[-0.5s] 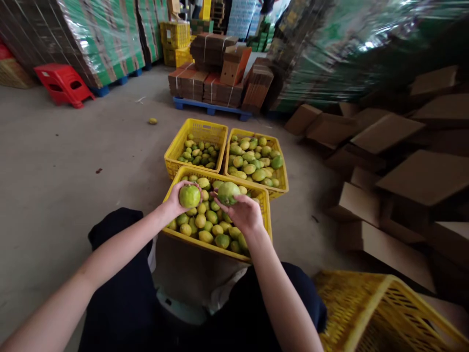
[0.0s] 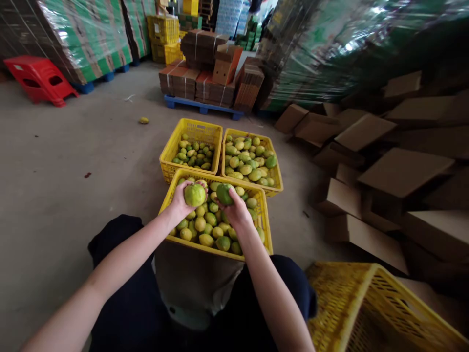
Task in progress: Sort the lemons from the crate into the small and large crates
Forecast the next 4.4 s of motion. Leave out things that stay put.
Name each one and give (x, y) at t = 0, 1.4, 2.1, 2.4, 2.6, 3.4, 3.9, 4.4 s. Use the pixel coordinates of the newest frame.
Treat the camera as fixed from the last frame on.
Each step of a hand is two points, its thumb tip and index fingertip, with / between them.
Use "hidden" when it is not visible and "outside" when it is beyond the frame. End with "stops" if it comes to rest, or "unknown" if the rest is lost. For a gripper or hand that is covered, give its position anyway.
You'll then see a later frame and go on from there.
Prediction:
large green lemon: (224, 194) hidden (194, 192) (199, 195) (206, 201) (204, 203) (207, 205) (208, 205)
large yellow-green lemon: (194, 195) (196, 203) (215, 204) (225, 202) (224, 203) (222, 204) (226, 209) (228, 210)
left hand: (194, 183)/(198, 180) (196, 187)/(196, 188) (190, 178)/(196, 179) (196, 180)/(202, 185) (205, 188)/(211, 194) (204, 188)/(215, 186) (208, 194)/(221, 188) (207, 199)/(222, 193)
right hand: (227, 185)/(225, 188) (186, 213)/(198, 189) (230, 185)/(215, 192) (239, 185)/(224, 191) (238, 188)/(224, 191) (234, 194)/(219, 189) (239, 207)/(220, 194) (240, 209)/(221, 196)

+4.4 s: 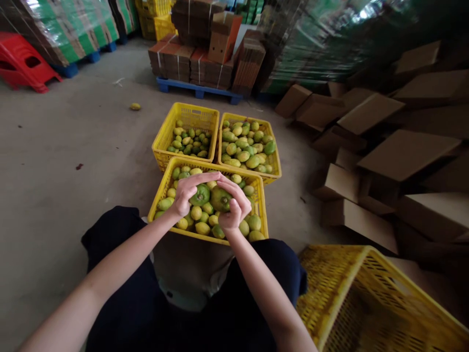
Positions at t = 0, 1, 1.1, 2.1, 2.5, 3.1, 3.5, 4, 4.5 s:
large green lemon: (200, 195) (197, 196) (195, 195) (193, 196) (194, 194) (194, 193) (193, 192) (189, 181) (191, 178)
large yellow-green lemon: (221, 198) (210, 200) (209, 200) (212, 199) (213, 197) (214, 196) (214, 197) (226, 188) (222, 189)
left hand: (198, 187)/(215, 181) (202, 181)/(203, 184) (199, 180)/(200, 184) (194, 180)/(196, 183) (193, 180)/(199, 177) (191, 180)/(196, 180) (191, 180)/(196, 179) (186, 165)/(190, 164) (186, 165)/(191, 157)

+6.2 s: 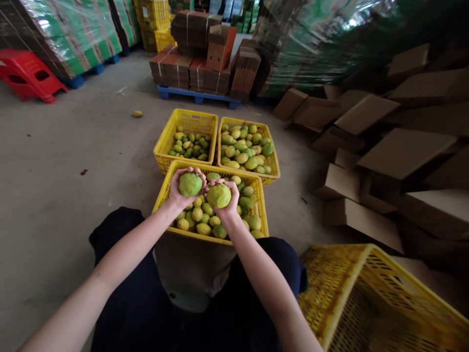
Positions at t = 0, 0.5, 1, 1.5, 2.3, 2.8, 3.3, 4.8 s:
large green lemon: (190, 184) (184, 203) (182, 206) (186, 197) (192, 187) (177, 178) (150, 165) hidden
large yellow-green lemon: (218, 196) (221, 211) (220, 214) (220, 206) (218, 198) (212, 201) (191, 214) (246, 189)
left hand: (189, 171)/(188, 170) (190, 176)/(179, 189) (189, 180)/(177, 193) (188, 173)/(184, 181) (190, 176)/(195, 169) (170, 170)/(175, 161) (142, 161)/(146, 152) unknown
right hand: (223, 182)/(221, 183) (219, 188)/(219, 193) (218, 194)/(220, 199) (221, 187)/(220, 190) (223, 184)/(221, 177) (215, 191)/(213, 189) (191, 200)/(195, 201) (251, 179)/(246, 180)

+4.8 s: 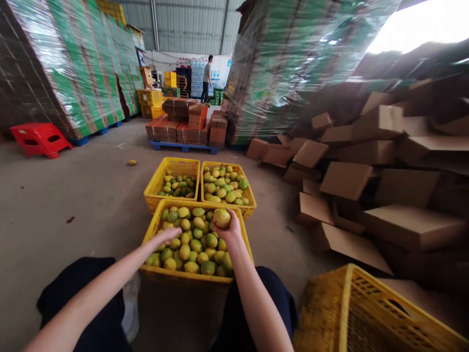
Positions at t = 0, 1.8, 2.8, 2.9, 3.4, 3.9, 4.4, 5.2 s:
dark green lemon with a pale side: hidden hidden (201, 225) (205, 223) (219, 218) (220, 219) (218, 221) (199, 211)

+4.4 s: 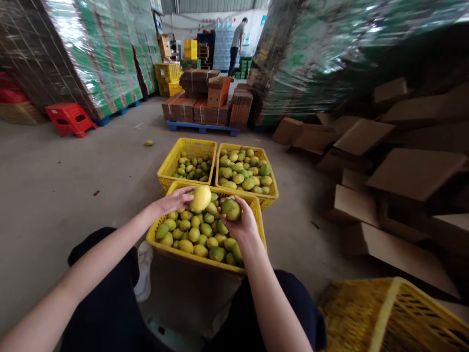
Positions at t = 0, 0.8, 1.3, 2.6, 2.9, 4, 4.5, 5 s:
dark green lemon with a pale side: (231, 209) (209, 197) (211, 193) hidden (184, 196) (177, 195) (177, 186) (185, 186)
pointed yellow lemon: (200, 198) (193, 191) (193, 188) (189, 199) (197, 196) (192, 202) (200, 200) (208, 197)
left hand: (195, 199)/(202, 192) (197, 203)/(195, 185) (191, 192)/(195, 182) unknown
right hand: (232, 196)/(230, 198) (205, 199)/(210, 187) (206, 197)/(215, 183) (179, 207)/(191, 194) (188, 202)/(194, 189) (185, 207)/(191, 192) (202, 187)/(197, 199) (206, 190)/(211, 192)

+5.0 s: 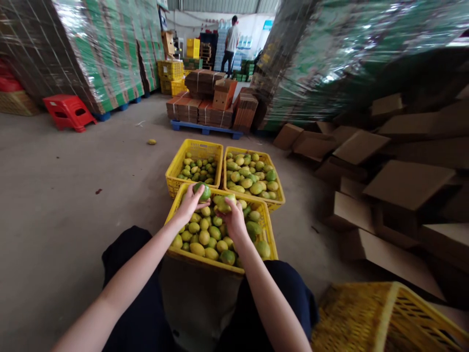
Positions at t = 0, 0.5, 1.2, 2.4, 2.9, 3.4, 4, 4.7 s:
pointed yellow lemon: (226, 203) (225, 198) (219, 196) (220, 199) (219, 199) (218, 200) (213, 202) (215, 203)
left hand: (205, 186)/(202, 185) (216, 203)/(209, 182) (206, 189)/(202, 185) (204, 189)/(201, 187) (204, 193)/(203, 182) (206, 204)/(204, 181) (207, 202)/(204, 182) (211, 204)/(204, 187)
right hand: (225, 196)/(227, 198) (217, 203)/(226, 190) (227, 199)/(225, 195) (220, 201)/(221, 192) (222, 202)/(225, 198) (218, 208)/(223, 196) (211, 214)/(220, 198) (210, 214)/(220, 199)

